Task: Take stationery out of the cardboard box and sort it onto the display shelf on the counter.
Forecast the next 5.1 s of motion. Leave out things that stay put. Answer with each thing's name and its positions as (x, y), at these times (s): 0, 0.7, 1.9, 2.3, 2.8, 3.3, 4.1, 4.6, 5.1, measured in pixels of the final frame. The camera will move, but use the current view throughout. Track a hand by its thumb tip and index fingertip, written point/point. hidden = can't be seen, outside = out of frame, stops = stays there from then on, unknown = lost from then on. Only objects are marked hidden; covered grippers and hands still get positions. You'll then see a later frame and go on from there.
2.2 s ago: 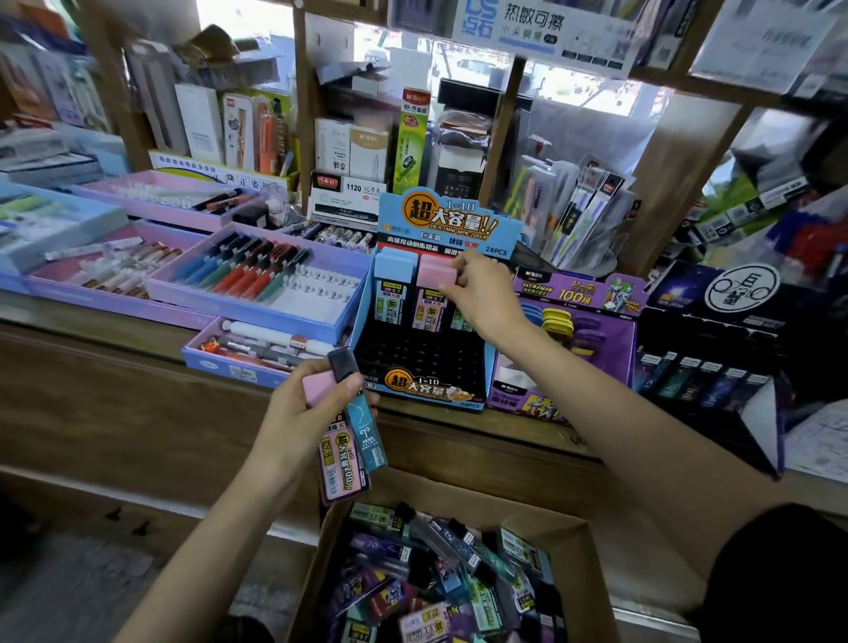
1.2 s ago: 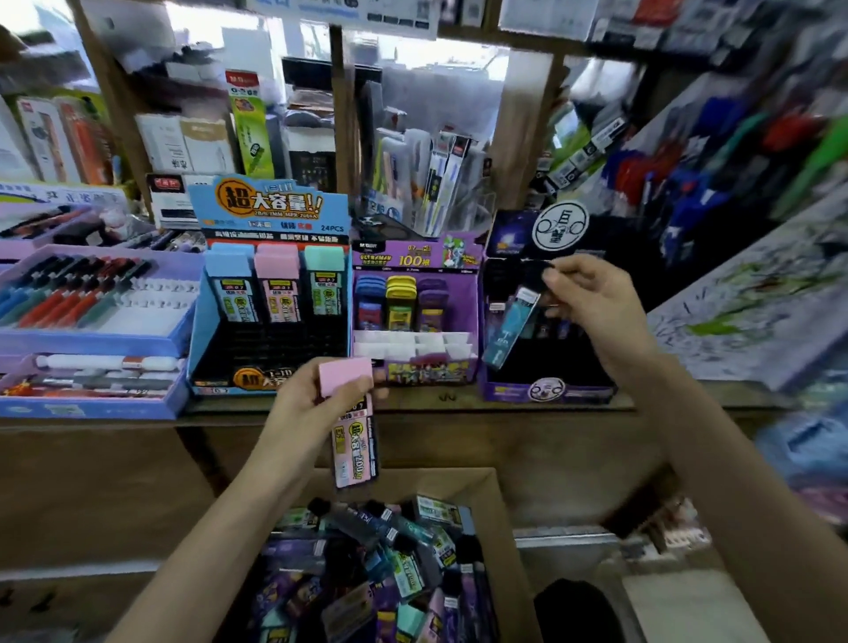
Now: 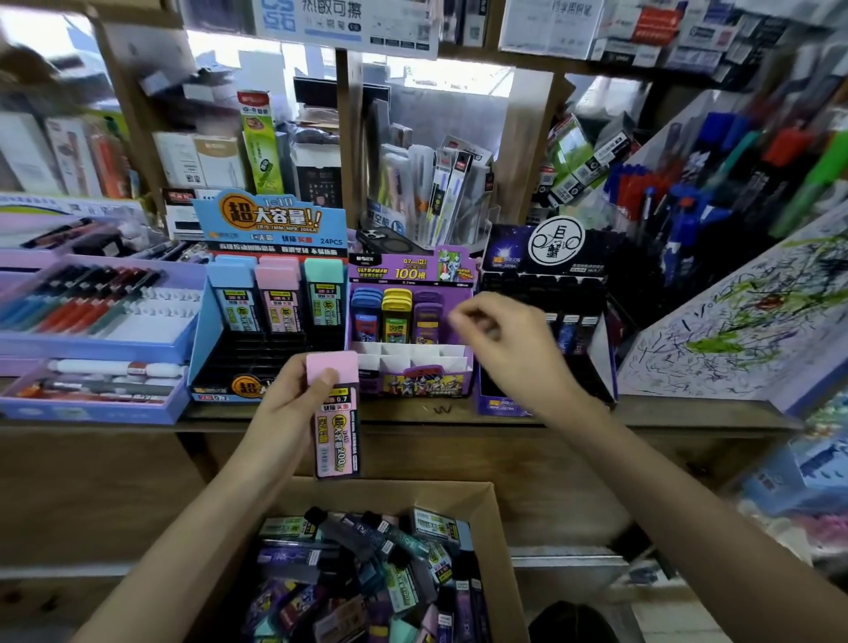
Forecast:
pink lead refill case: (335, 415) (281, 277) (278, 301) stops
dark green lead tube with black cap: hidden hidden hidden hidden hidden hidden (387, 607) (371, 568) (375, 560)
dark blue lead tube with black cap: hidden hidden hidden hidden hidden hidden (378, 571) (366, 554) (366, 538)
blue-violet lead tube with black cap: hidden hidden hidden hidden hidden hidden hidden (326, 569) (338, 538)
left hand: (330, 373)/(343, 362) (253, 401)/(249, 356) (251, 397)/(245, 371) (254, 501)/(260, 480) (300, 585)/(301, 542) (309, 582)/(307, 531) (305, 563)/(298, 541) (323, 551)/(326, 549) (374, 542)/(373, 530)
right hand: (453, 315)/(449, 321) (301, 247)/(299, 243) (293, 280)/(291, 260) (334, 444)/(328, 437) (403, 552)/(402, 540) (352, 541)/(375, 521) (367, 584)/(369, 570) (364, 554)/(364, 539) (379, 519)/(368, 520)

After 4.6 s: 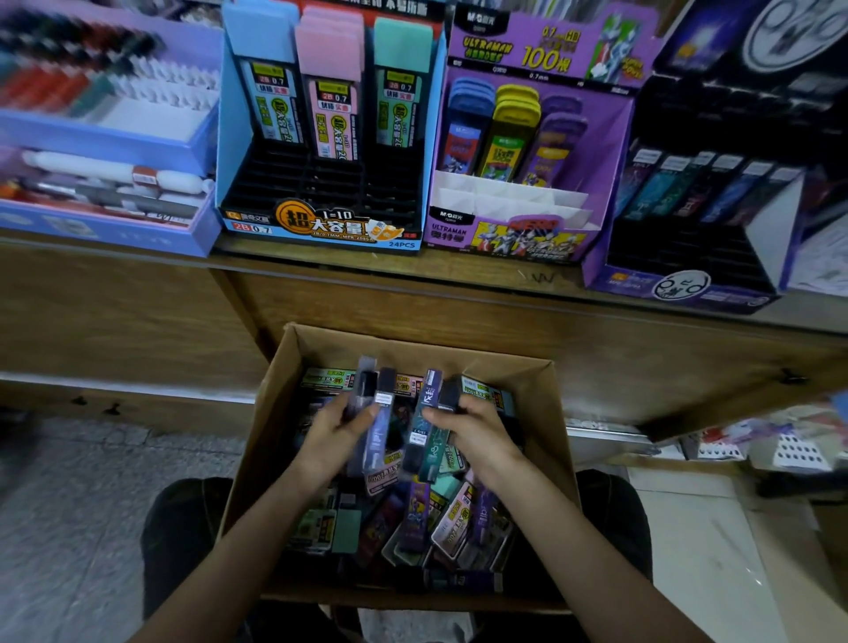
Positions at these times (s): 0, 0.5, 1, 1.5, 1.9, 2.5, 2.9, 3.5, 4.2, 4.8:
dark green lead tube with black cap: (437, 437) (453, 434) (646, 344) (733, 183) (696, 195) (729, 191) stops
dark blue lead tube with black cap: (421, 418) (430, 405) (524, 344) (560, 290) (553, 290) (559, 274) (555, 262) (767, 228) (735, 188) (712, 198)
blue-violet lead tube with black cap: (379, 426) (402, 405) hidden hidden hidden hidden hidden (549, 308) (544, 312) (544, 317)
left hand: (376, 408)/(379, 407) (444, 413)/(437, 399) (553, 368)/(525, 334) (602, 297)/(572, 256) (588, 305)/(563, 261) (601, 282)/(565, 245) (581, 259)/(565, 244) (549, 246)/(548, 248) (554, 258)/(543, 248) (557, 265)/(546, 258)
right hand: (419, 417)/(420, 403) (448, 391)/(434, 389) (652, 296)/(661, 285) (737, 146)/(750, 128) (697, 160)/(703, 142) (696, 189)/(675, 218) (557, 314)/(563, 306) (826, 188)/(847, 168) (755, 145)/(782, 108) (724, 161)/(751, 129)

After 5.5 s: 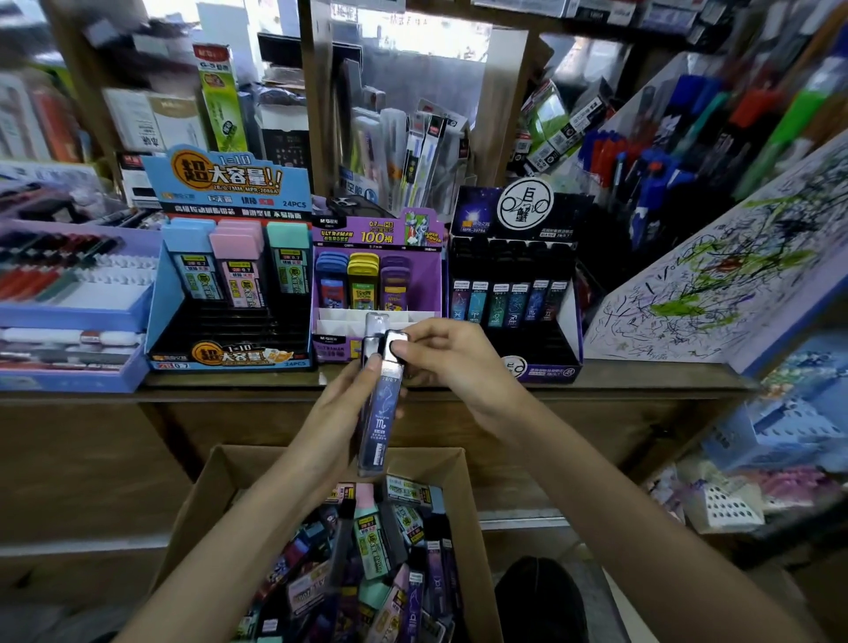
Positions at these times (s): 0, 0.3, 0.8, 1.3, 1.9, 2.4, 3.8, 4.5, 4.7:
blue-violet lead tube with black cap: (382, 407) (450, 349) (548, 295) (539, 306) stops
purple lead tube with black cap: hidden (388, 395) (387, 393) (394, 390) (429, 399) (555, 303) stops
indigo lead tube with black cap: hidden hidden hidden hidden (420, 352) (430, 353) (444, 314) (454, 302) (456, 305)
left hand: (381, 362)/(395, 358) (401, 357)/(414, 352) (403, 353)/(417, 362) (400, 346)/(420, 360) (454, 359)/(454, 347) (429, 342)/(453, 339) (462, 282)/(460, 259) (470, 280)/(473, 257) (470, 284)/(471, 262)
right hand: (395, 347)/(397, 345) (476, 304)/(477, 303) (559, 265)/(564, 258) (550, 276)/(551, 268) (457, 334)/(457, 332) (590, 257)/(594, 244) (573, 281)/(558, 260) (517, 370)/(517, 347) (517, 368)/(519, 347)

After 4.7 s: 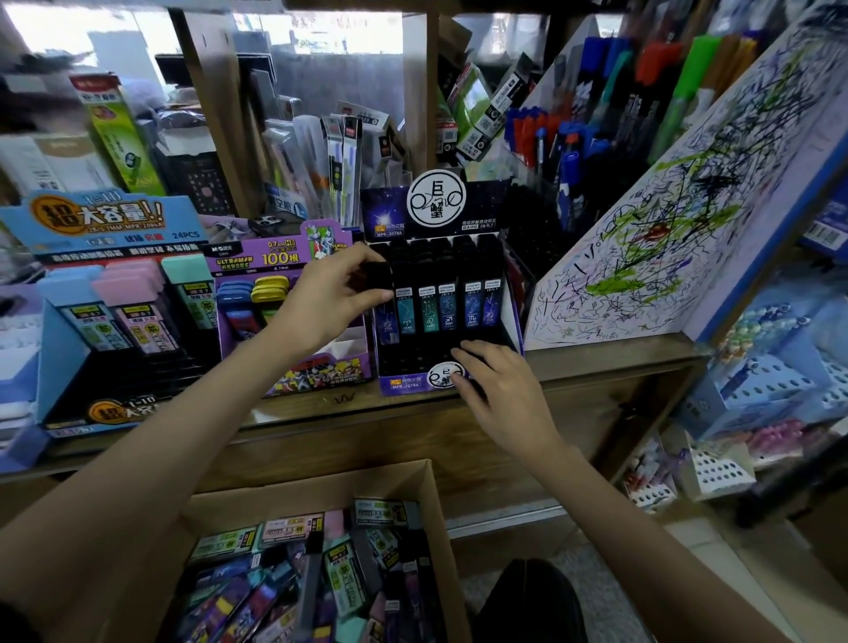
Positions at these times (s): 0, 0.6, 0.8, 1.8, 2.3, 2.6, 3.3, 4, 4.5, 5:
violet lead tube with black cap: hidden hidden hidden hidden hidden hidden (392, 594) (371, 588) (319, 551) (404, 451)
pink-purple lead tube with black cap: hidden hidden hidden outside outside outside outside outside outside (210, 571)
blue Ultraman lead case: hidden hidden hidden hidden hidden hidden (273, 610) (273, 595) (266, 552) (272, 445)
left hand: (388, 294)/(387, 269) (382, 305)/(376, 266) (378, 308)/(381, 264) outside/(250, 629) (273, 616)/(253, 561) (271, 632)/(255, 581) (266, 633)/(247, 624) (296, 603)/(276, 607) (303, 552)/(297, 568) (310, 442)/(299, 457)
right hand: (457, 374)/(458, 351) (456, 373)/(457, 351) (456, 374)/(456, 352) (386, 622)/(410, 571) (381, 613)/(412, 559) (364, 631)/(376, 573) (364, 642)/(388, 583) (358, 620)/(366, 590) (306, 573)/(306, 549) (408, 404)/(373, 410)

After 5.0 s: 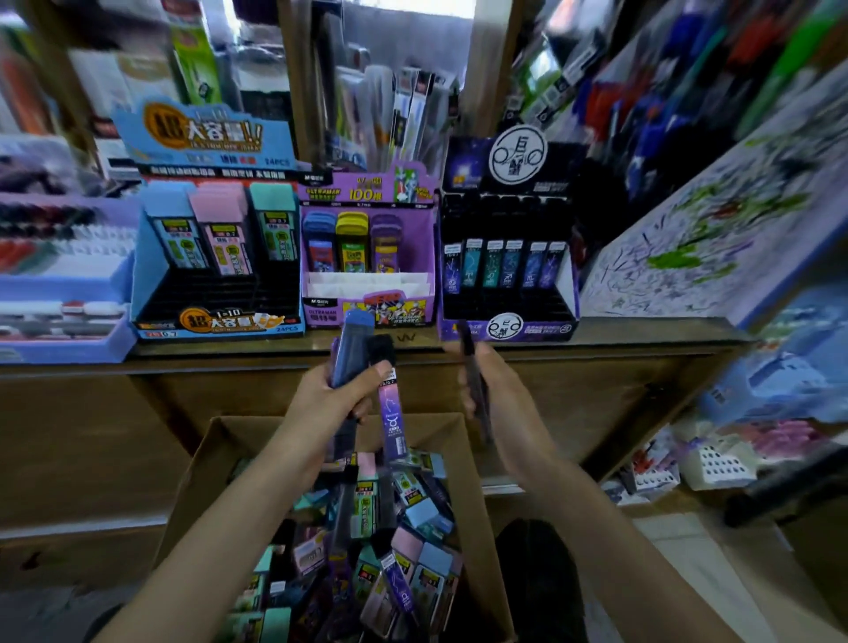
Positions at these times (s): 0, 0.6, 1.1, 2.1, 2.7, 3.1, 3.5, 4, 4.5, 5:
violet lead tube with black cap: (474, 382) (486, 259) (474, 263) (472, 270) stops
pink-purple lead tube with black cap: (390, 408) (405, 312) (390, 316) (446, 321) (504, 257) (498, 267) (497, 267) (494, 271) stops
blue Ultraman lead case: (350, 365) (350, 293) (343, 293) (398, 286) (399, 303) (386, 320) (380, 314) (388, 282) (416, 229) (415, 250)
purple Ultraman lead case: hidden hidden hidden hidden (379, 350) (360, 316) (355, 303) (335, 304) (319, 318) (336, 307)
left hand: (385, 366)/(371, 379) (392, 285)/(375, 302) (381, 287)/(370, 296) (439, 284)/(428, 295) (412, 279)/(417, 304) (411, 297)/(404, 288) (404, 294)/(395, 282) (370, 289)/(360, 292) (325, 292)/(331, 279) (338, 288)/(340, 275)
right hand: (477, 342)/(441, 346) (493, 232)/(500, 221) (479, 238)/(480, 225) (438, 300)/(442, 289) (512, 239)/(521, 229) (501, 254)/(506, 244) (501, 235)/(511, 250) (400, 248)/(397, 244) (418, 204)/(414, 187) (410, 216)/(411, 202)

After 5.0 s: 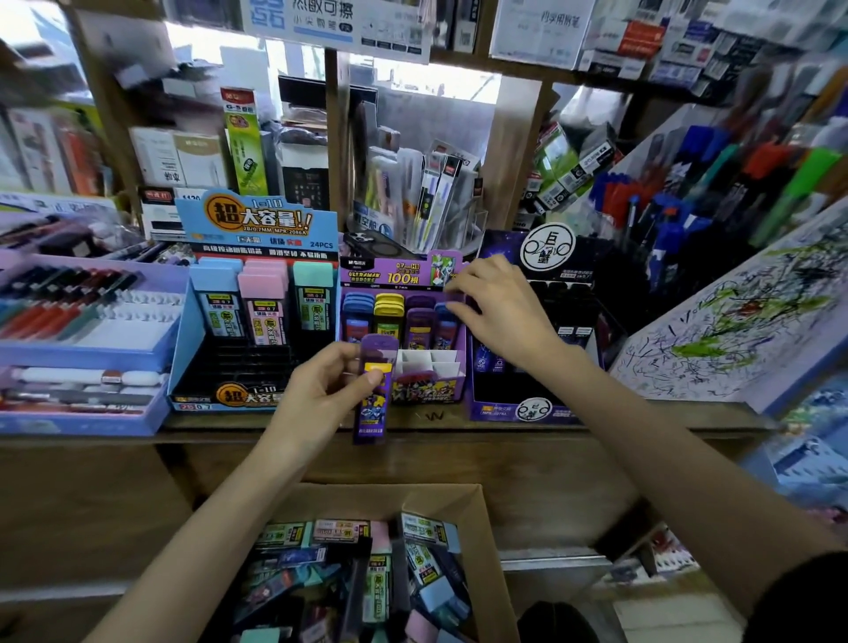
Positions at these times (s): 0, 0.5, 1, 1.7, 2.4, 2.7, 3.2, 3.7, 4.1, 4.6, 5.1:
purple Ultraman lead case: (374, 388) (426, 314) (422, 323) stops
mint green lead refill case: hidden hidden hidden outside outside outside outside outside outside (323, 550) (403, 448)
bright purple lead tube with black cap: hidden hidden hidden outside outside outside outside outside outside (347, 552) (426, 451)
dark teal lead tube with black cap: hidden hidden hidden hidden hidden hidden hidden hidden (374, 602) (434, 517) (558, 348)
left hand: (380, 373)/(383, 363) (393, 360)/(389, 333) (379, 409)/(383, 370) (338, 534)/(344, 514) outside outside (334, 623)/(329, 603) (274, 598)/(282, 587) (287, 601)/(288, 583) (354, 497)/(353, 482) (415, 409)/(411, 384)
right hand: (447, 300)/(447, 284) (438, 298)/(435, 285) (428, 304)/(427, 285) (428, 459)/(421, 435) outside/(410, 634) outside outside/(331, 638) (336, 583)/(373, 563) (371, 590)/(367, 584) (436, 492)/(430, 488) (574, 326)/(576, 322)

